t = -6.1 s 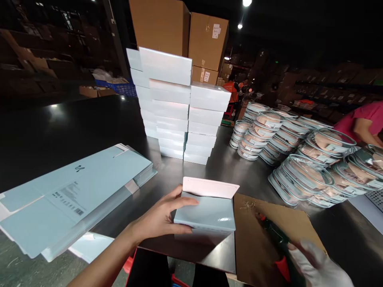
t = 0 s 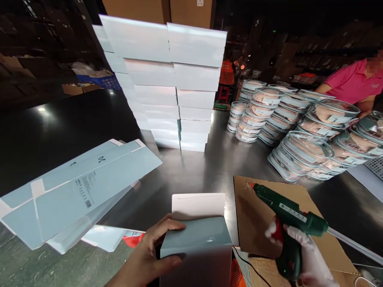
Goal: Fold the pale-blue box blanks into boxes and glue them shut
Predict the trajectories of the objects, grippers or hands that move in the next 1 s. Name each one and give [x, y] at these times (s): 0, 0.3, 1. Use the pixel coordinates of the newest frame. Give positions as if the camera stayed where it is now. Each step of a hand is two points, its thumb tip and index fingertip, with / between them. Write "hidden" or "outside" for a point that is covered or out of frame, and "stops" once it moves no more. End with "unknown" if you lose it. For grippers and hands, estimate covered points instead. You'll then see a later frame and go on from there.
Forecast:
left hand: [180, 256]/[184, 230] [179, 259]/[185, 233] [186, 246]/[192, 242]

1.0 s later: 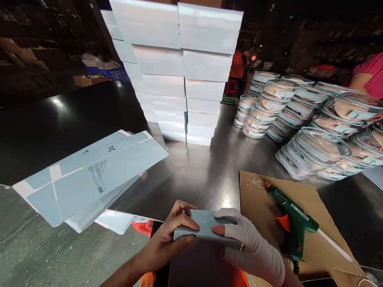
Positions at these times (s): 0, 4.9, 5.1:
pale-blue cardboard box: [205, 235] [212, 192] [214, 196]
left hand: [192, 234]/[197, 232] [197, 211]/[204, 187] [198, 210]/[196, 181]
right hand: [222, 249]/[216, 231] [265, 211]/[275, 180] [232, 207]/[239, 173]

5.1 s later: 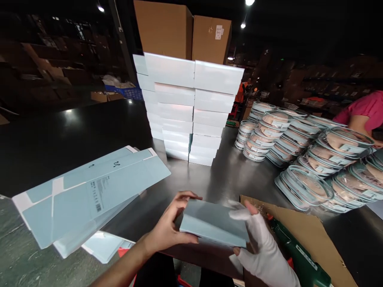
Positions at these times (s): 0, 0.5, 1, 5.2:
pale-blue cardboard box: [214, 224] [211, 221] [240, 178] [227, 159]
pale-blue cardboard box: [99, 194] [99, 194] [99, 194] [205, 262]
left hand: [197, 240]/[197, 207] [195, 234]/[200, 225] [191, 204]/[190, 192] [199, 285]/[204, 250]
right hand: [232, 238]/[239, 201] [226, 240]/[227, 216] [240, 199]/[247, 184] unknown

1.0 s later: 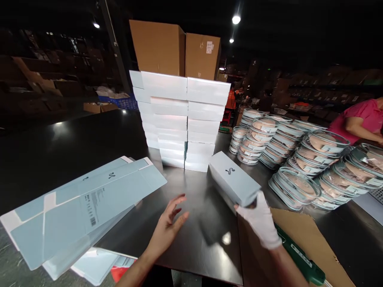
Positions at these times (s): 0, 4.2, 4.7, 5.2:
pale-blue cardboard box: [233, 182] [221, 165] stops
pale-blue cardboard box: [93, 206] [203, 268] [203, 269] [208, 284]
left hand: [188, 210]/[186, 199] outside/[201, 256] outside/[186, 254] outside/[189, 265]

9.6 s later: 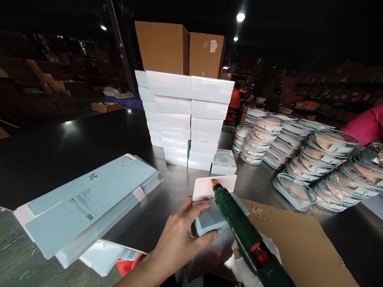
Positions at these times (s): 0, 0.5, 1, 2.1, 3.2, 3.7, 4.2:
green hot glue gun: [244, 231] [293, 235] [284, 236] stops
pale-blue cardboard box: [214, 219] [211, 222] [205, 218] [238, 207] [230, 153] stops
pale-blue cardboard box: [87, 199] [87, 199] [87, 199] [87, 199] [134, 203] [173, 212] [220, 223]
left hand: [212, 231]/[211, 207] [197, 227]/[201, 206] [192, 236]/[198, 213] [190, 214]/[188, 193] [127, 192]/[109, 191] unknown
right hand: [236, 248]/[237, 243] [288, 249]/[271, 245] [265, 242]/[275, 209] [252, 233]/[250, 207] [212, 218]/[213, 206] unknown

